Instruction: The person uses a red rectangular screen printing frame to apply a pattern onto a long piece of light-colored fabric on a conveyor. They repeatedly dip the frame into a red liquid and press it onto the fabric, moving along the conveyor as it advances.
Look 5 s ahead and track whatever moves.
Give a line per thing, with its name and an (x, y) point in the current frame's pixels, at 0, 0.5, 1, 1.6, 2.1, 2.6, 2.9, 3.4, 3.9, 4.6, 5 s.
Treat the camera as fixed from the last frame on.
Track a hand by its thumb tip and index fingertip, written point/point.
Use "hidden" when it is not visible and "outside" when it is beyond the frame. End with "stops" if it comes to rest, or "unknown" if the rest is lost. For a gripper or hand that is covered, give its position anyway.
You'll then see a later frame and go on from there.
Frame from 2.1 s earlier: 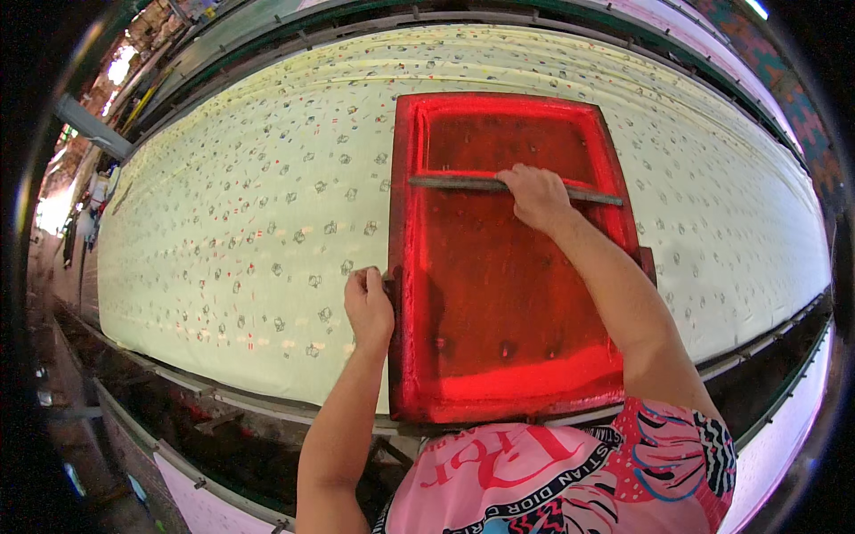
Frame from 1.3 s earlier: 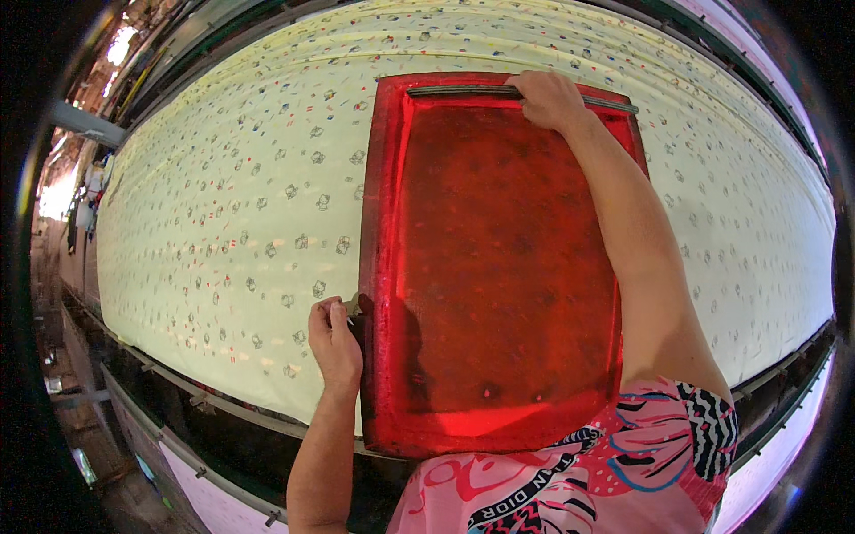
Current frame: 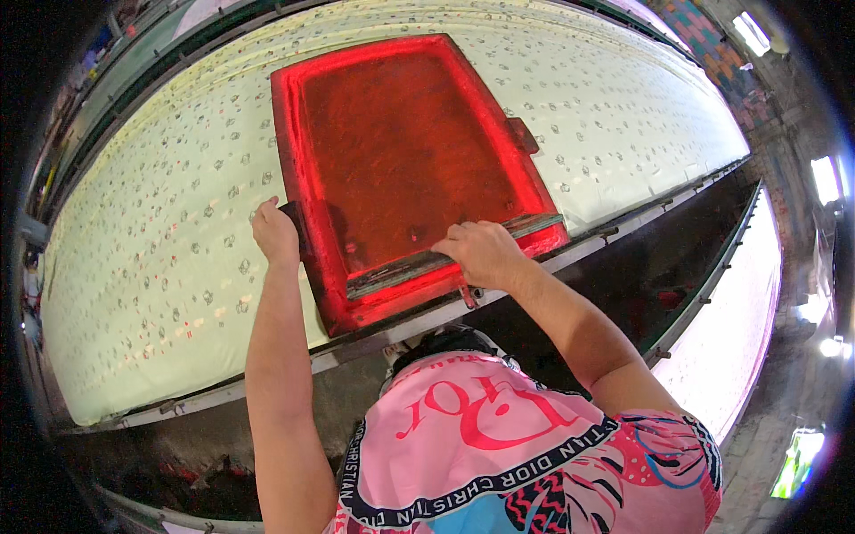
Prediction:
red screen printing frame: (403, 171) (402, 163) (382, 168) (410, 148) (450, 130) (565, 109) (602, 109) (622, 110) (599, 121) (613, 125) (617, 124)
long dark squeegee: (457, 254) (466, 259) (431, 284) (466, 259) (510, 227) (622, 179) (651, 178) (665, 175) (662, 176) (657, 177) (652, 176)
left hand: (266, 202)/(275, 196) (260, 203)/(258, 203) (248, 214)/(242, 230) (248, 215)/(261, 237) (261, 180)/(284, 204) (429, 100)/(443, 128) (510, 106)/(521, 126) (556, 111)/(561, 130) (562, 116)/(562, 133) (566, 112)/(558, 132) (569, 113)/(562, 128)
right hand: (458, 262)/(444, 251) (489, 288)/(477, 260) (541, 186)/(538, 161) (515, 149)/(511, 143) (541, 123)/(536, 116) (619, 112)/(615, 111) (646, 122)/(642, 120) (662, 126)/(659, 123) (667, 165)/(664, 147) (660, 187)/(649, 176) (654, 185)/(645, 171)

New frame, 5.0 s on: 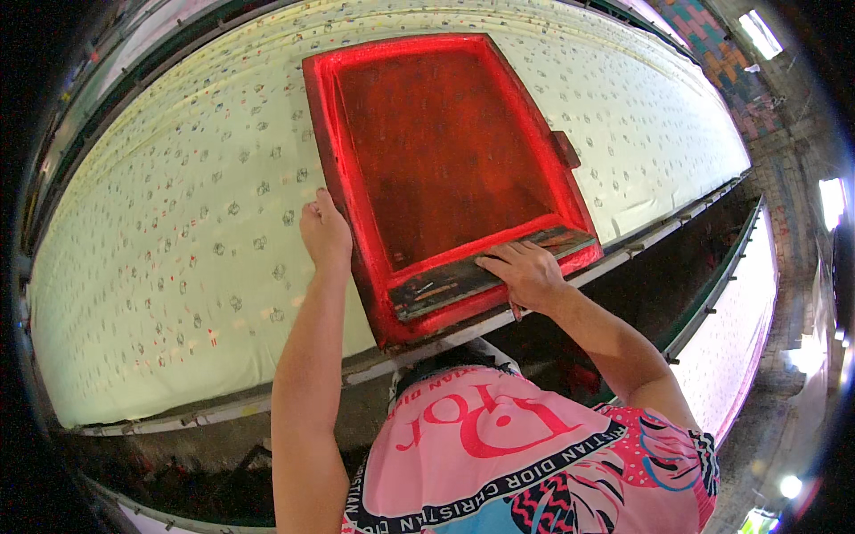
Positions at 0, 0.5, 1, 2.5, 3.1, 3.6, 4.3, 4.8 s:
red screen printing frame: (445, 174) (438, 167) (431, 158) (445, 179) (439, 174) (424, 167) (453, 152) (476, 144)
long dark squeegee: (492, 271) (442, 134) (408, 60) (489, 228) (506, 283) (457, 295) (501, 277) (525, 270)
left hand: (319, 189)/(329, 207) (313, 203)/(323, 218) (303, 219)/(308, 226) (313, 191)/(313, 209) (301, 189)/(299, 207) (292, 206)/(281, 231) (291, 213)/(291, 236) (283, 199)/(300, 228)
right hand: (504, 280)/(481, 259) (450, 140)/(430, 128) (414, 65)/(396, 58) (495, 232)/(477, 225) (496, 315)/(494, 279) (583, 228)/(582, 213) (556, 167)/(551, 154) (578, 146)/(570, 131)

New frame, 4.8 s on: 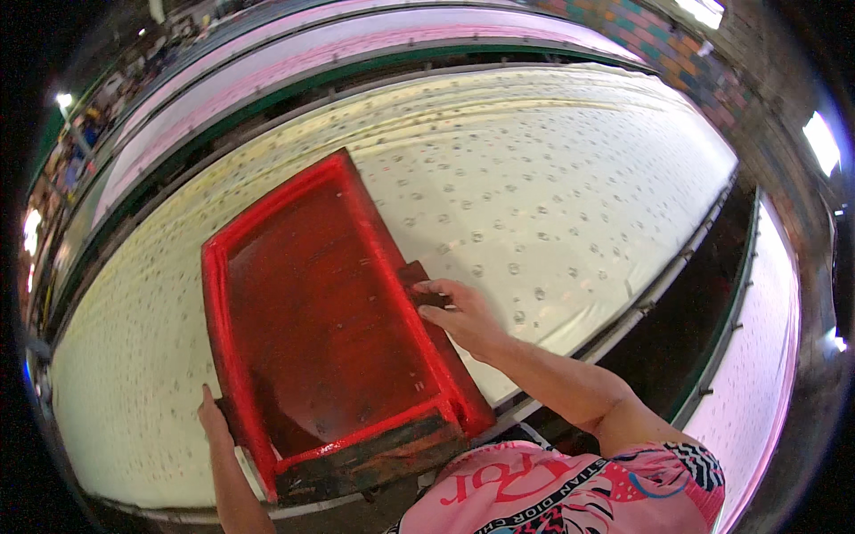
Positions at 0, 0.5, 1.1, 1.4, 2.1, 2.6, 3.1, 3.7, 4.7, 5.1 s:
red screen printing frame: (327, 327) (469, 245) (564, 212) (567, 210) (563, 221) (570, 216) (571, 220) (569, 220) (550, 216) (549, 222)
long dark squeegee: (370, 458) (531, 353) (620, 301) (624, 296) (627, 297) (630, 281) (628, 291) (570, 205) (507, 132) (506, 133)
left hand: (203, 384)/(222, 402) (289, 304)/(323, 318) (455, 257)/(471, 275) (473, 259)/(483, 277) (491, 254)/(493, 284) (502, 242)/(500, 272) (509, 241)/(502, 260) (507, 248)/(503, 266) (500, 271)/(490, 287) (498, 269)/(487, 286)
right hand: (422, 310)/(418, 287) (556, 220)/(551, 209) (629, 199)/(624, 194) (633, 195)/(627, 192) (652, 283)/(637, 266) (635, 286)/(624, 274) (641, 292)/(624, 284) (579, 205)/(562, 201) (511, 133)/(496, 129) (508, 135)/(495, 133)

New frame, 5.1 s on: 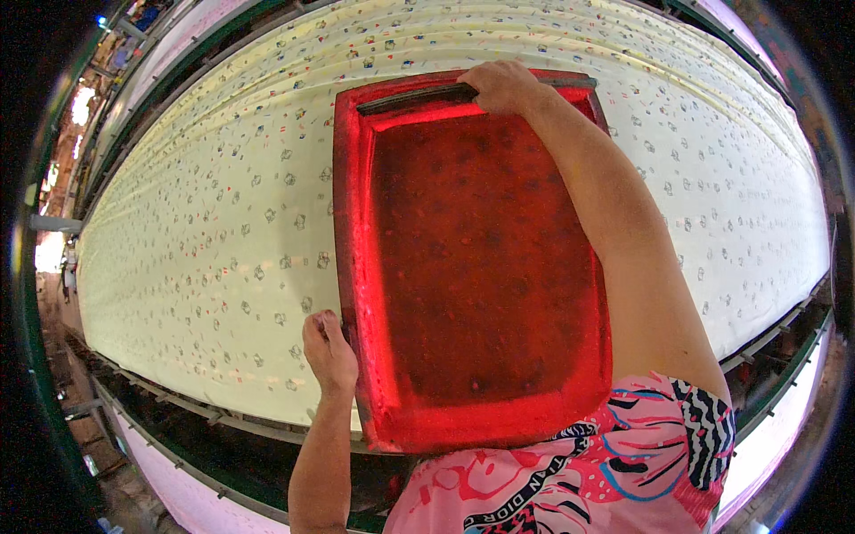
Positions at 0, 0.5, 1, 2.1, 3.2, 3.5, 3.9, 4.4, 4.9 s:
red screen printing frame: (478, 254) (483, 276) (492, 283) (478, 237) (523, 259) (633, 248) (724, 240) (750, 241) (750, 244)
long dark squeegee: (478, 88) (501, 199) (515, 357) (466, 374) (505, 412) (609, 390) (706, 351) (742, 338) (742, 335)
left hand: (327, 312)/(328, 315) (322, 301)/(333, 303) (323, 286)/(331, 286) (299, 290)/(296, 295) (297, 283)/(318, 297) (384, 258)/(411, 283) (615, 232)/(610, 256) (679, 247)/(680, 267) (691, 250)/(684, 265)
right hand: (479, 93)/(461, 85) (503, 204)/(493, 197) (522, 366)/(502, 351) (623, 379)/(628, 363) (657, 306)/(654, 274) (721, 268)/(719, 247) (764, 251)/(760, 241) (782, 256)/(778, 248) (773, 276)/(778, 261)

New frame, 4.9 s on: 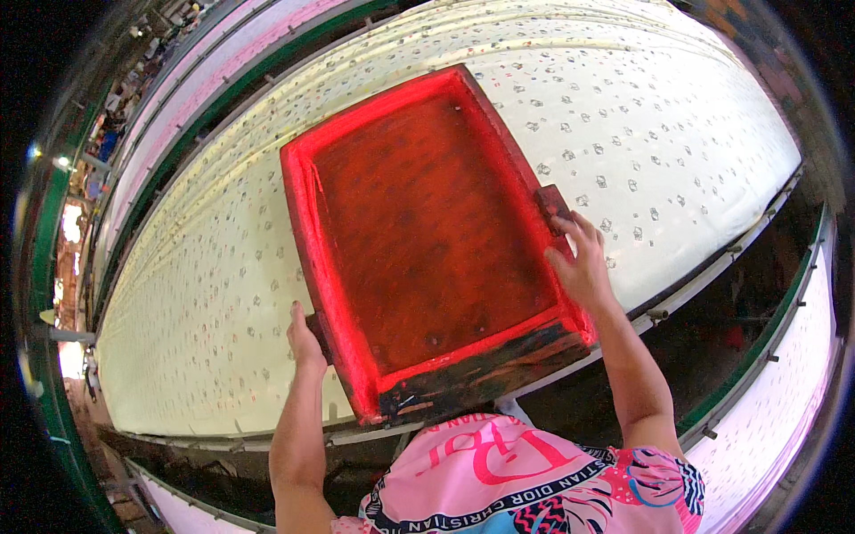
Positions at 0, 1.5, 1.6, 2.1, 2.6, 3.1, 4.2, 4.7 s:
red screen printing frame: (427, 240) (413, 264) (414, 263) (419, 247) (415, 238) (424, 250) (437, 248) (426, 241)
long dark squeegee: (481, 368) (432, 263) (428, 252) (392, 139) (387, 116) (399, 156) (481, 373) (462, 371)
left hand: (294, 301)/(319, 312) (307, 302)/(323, 315) (306, 302)/(322, 315) (300, 312)/(313, 320) (302, 317)/(312, 324) (302, 308)/(312, 313) (303, 291)/(308, 302) (295, 305)/(295, 317)
right hand: (547, 253)/(552, 222) (443, 276)/(417, 262) (436, 259)/(412, 246) (395, 146)/(379, 137) (393, 115)/(376, 111) (404, 158)/(398, 156) (481, 402)/(468, 369) (572, 297)/(568, 272)

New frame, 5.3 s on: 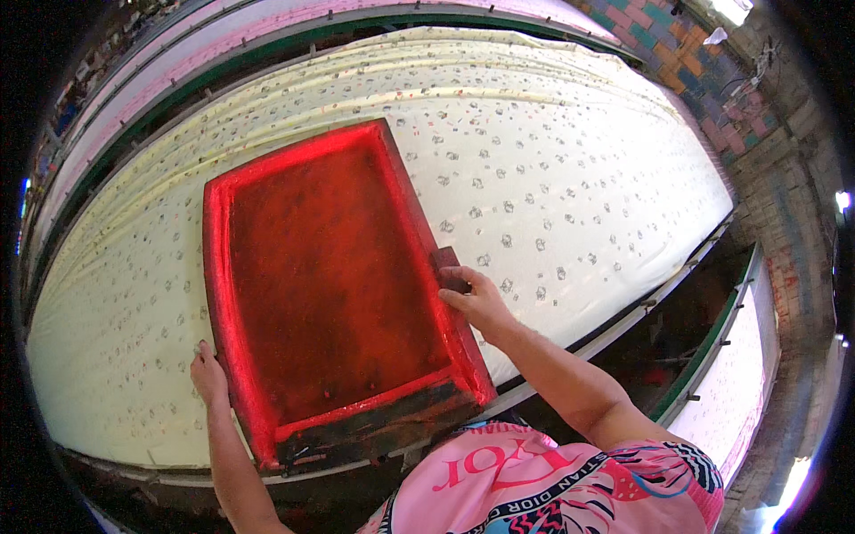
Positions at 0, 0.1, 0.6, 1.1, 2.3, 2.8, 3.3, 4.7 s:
red screen printing frame: (331, 287) (333, 285) (339, 282) (502, 227) (599, 201) (580, 213) (593, 214) (579, 203)
long dark squeegee: (378, 427) (378, 425) (374, 429) (529, 347) (637, 290) (641, 283) (639, 290) (539, 118)
left hand: (202, 342)/(209, 353) (201, 339)/(210, 353) (191, 330)/(211, 351) (303, 248)/(332, 269) (507, 225)/(510, 243) (510, 224)/(505, 248) (529, 219)/(516, 239) (528, 237)/(509, 245)
right hand: (439, 294)/(441, 275) (439, 291)/(441, 275) (457, 273)/(452, 251) (592, 211)/(586, 201) (653, 217)/(652, 204) (653, 292)/(642, 280) (650, 296)/(636, 283) (543, 119)/(531, 113)

